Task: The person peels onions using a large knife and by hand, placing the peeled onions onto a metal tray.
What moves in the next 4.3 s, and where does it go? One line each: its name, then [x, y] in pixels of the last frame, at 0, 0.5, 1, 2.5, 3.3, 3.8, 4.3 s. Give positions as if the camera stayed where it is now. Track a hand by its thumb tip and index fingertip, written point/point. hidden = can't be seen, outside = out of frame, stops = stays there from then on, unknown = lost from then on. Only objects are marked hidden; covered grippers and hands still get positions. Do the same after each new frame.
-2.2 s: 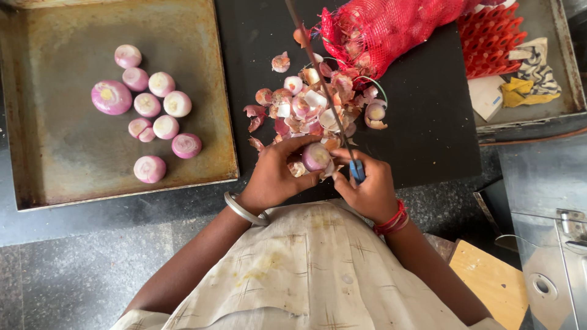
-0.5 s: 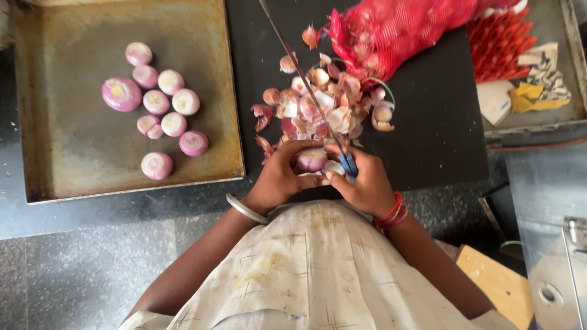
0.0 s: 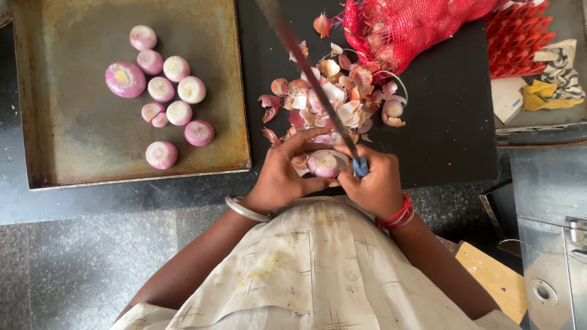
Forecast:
large knife with blue handle: [316, 87] [400, 65] [349, 67] [441, 41] [497, 102] [539, 123] [502, 104]
small red onion: [323, 164] [302, 151] [316, 151] [212, 109] [193, 116] stops
left hand: [331, 185]/[329, 128] [317, 162]/[315, 114] [328, 176]/[316, 98] [224, 133]/[185, 76] [373, 67]/[376, 60] [379, 58]/[373, 55] [373, 67]/[372, 61]
right hand: [346, 166]/[340, 148] [366, 147]/[360, 126] [333, 163]/[322, 132] [369, 139]/[375, 116] [418, 168]/[417, 155] [450, 169]/[450, 160] [433, 166]/[430, 159]

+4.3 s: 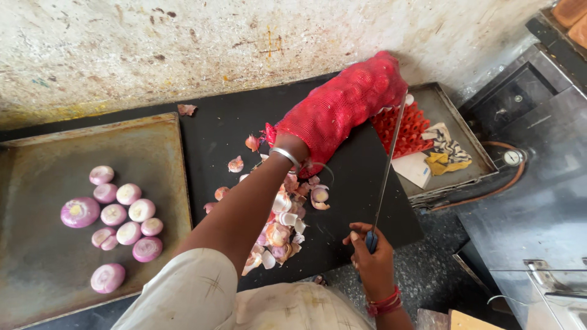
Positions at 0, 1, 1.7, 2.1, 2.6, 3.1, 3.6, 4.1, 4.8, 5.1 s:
large knife with blue handle: [386, 174] [170, 243] [202, 231] [159, 218] [228, 171] [197, 205] [161, 246] [186, 239] [175, 228] [229, 183]
medium red onion: hidden [224, 224] [193, 216] [207, 226] [189, 223] [190, 224] [199, 224] [187, 221] [218, 231] [202, 231]
left hand: [300, 157]/[299, 153] [206, 218]/[224, 216] [170, 209]/[195, 206] [205, 225]/[207, 206] [167, 217]/[186, 206] [163, 203]/[197, 203] [162, 218]/[205, 203] [151, 210]/[194, 207] [184, 207]/[212, 214] [179, 211]/[206, 209]
right hand: [353, 234]/[351, 227] [224, 261]/[250, 254] [243, 246]/[265, 237] [220, 231]/[250, 223] [260, 209]/[271, 241] [242, 237]/[264, 249] [216, 256]/[245, 244] [228, 248]/[251, 239] [227, 237]/[251, 227] [265, 210]/[289, 213]

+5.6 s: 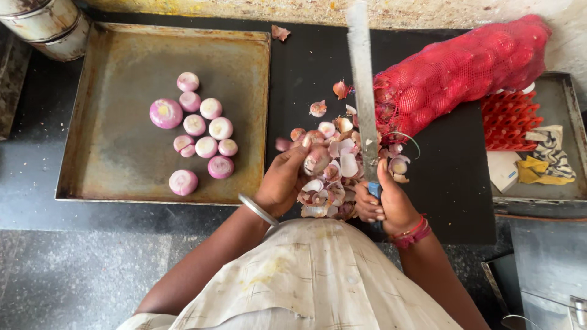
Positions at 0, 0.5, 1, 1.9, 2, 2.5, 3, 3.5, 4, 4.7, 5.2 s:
large knife with blue handle: [366, 110] [341, 109] [325, 120] [361, 122] [346, 120] [343, 117] [367, 109] [353, 109] [339, 109] [304, 125] [339, 112]
medium red onion: [316, 160] [326, 162] [321, 164] [326, 182] [324, 183] [322, 184] [325, 181] [326, 180] [327, 181] [330, 183] [325, 185]
left hand: [306, 146]/[324, 150] [329, 166]/[338, 150] [335, 188]/[323, 142] [328, 207]/[332, 167] [328, 207]/[332, 168] [327, 206]/[330, 168] [328, 204]/[331, 164] [326, 203]/[325, 132] [331, 204]/[326, 131] [332, 203]/[333, 138] [328, 205]/[325, 131]
right hand: [387, 162]/[380, 204] [359, 173]/[347, 203] [354, 180]/[338, 203] [344, 194]/[341, 172] [339, 196]/[339, 173] [340, 197]/[338, 175] [346, 184]/[350, 176] [349, 187]/[354, 165] [337, 195]/[342, 168] [353, 191]/[351, 185] [345, 191]/[342, 176]

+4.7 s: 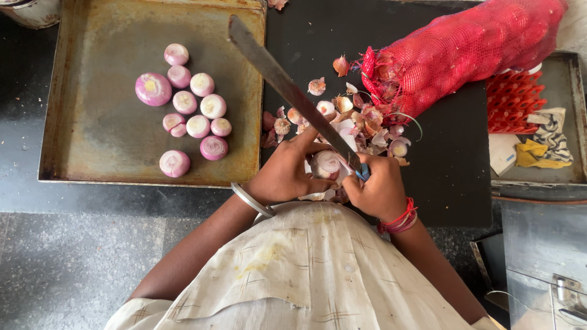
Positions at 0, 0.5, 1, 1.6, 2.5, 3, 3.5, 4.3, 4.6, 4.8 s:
large knife with blue handle: [301, 103] [338, 88] [272, 120] [359, 91] [382, 97] [379, 85] [346, 87] [359, 91] [331, 86] [352, 80]
medium red onion: [327, 165] [323, 167] [318, 169] [325, 165] [324, 149] [312, 153] [324, 165] [318, 160] [318, 170] [303, 155]
left hand: [330, 186]/[332, 117] [326, 188]/[323, 109] [326, 188]/[335, 132] [335, 182]/[326, 99] [311, 149]/[315, 118] [332, 176]/[322, 115] [338, 188]/[337, 115] [331, 184]/[322, 107] [325, 190]/[326, 109] [310, 170]/[309, 101]
right hand: [351, 173]/[350, 167] [343, 173]/[340, 157] [338, 168]/[338, 161] [342, 175]/[330, 152] [351, 163]/[339, 151] [363, 154]/[361, 145] [338, 172]/[328, 152] [338, 170]/[332, 158] [341, 162]/[338, 152] [361, 152]/[369, 127]

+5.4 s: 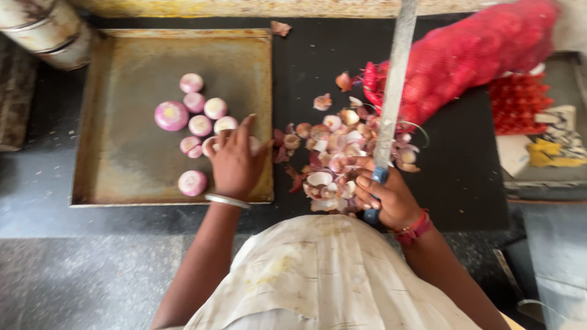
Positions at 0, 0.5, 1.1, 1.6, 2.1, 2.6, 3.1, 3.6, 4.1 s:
large knife with blue handle: [391, 105] [407, 125] [407, 142] [403, 140] [431, 164] [546, 169] [524, 162] [493, 155] [451, 147]
medium red onion: [251, 146] [247, 165] stops
large brownish onion: hidden hidden hidden hidden hidden hidden hidden [397, 109] [377, 141]
left hand: [271, 147]/[253, 116] [350, 196]/[354, 141] [361, 217]/[376, 152] [361, 207]/[368, 150] [365, 202]/[369, 180] [407, 101]/[407, 99] [398, 111]/[397, 107] [405, 125]/[401, 96] [378, 157]/[376, 124]
right hand: [364, 182]/[350, 162] [365, 199]/[357, 189] [373, 212]/[366, 210] [376, 206]/[367, 202] [420, 235]/[416, 220] [445, 213]/[444, 209] [443, 215]/[441, 212] [424, 211]/[421, 206] [417, 210]/[416, 217]

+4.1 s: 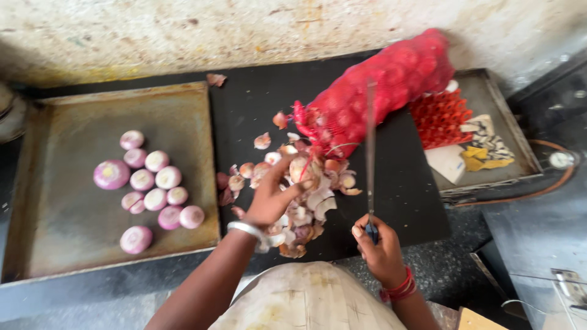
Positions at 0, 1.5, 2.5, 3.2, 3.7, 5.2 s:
large knife with blue handle: [371, 165] [223, 185] [308, 150] [231, 209] [220, 209] [323, 133]
large brownish onion: [304, 171] [266, 190] [254, 199] [262, 195] [262, 197] [267, 189]
left hand: [305, 185]/[301, 156] [248, 169]/[267, 173] [240, 182]/[261, 180] [239, 180]/[266, 179] [245, 189]/[264, 192] [258, 191]/[275, 177]
right hand: [354, 228]/[356, 235] [275, 206]/[299, 202] [337, 188]/[346, 213] [282, 224]/[295, 217] [276, 222]/[303, 219] [324, 194]/[311, 231]

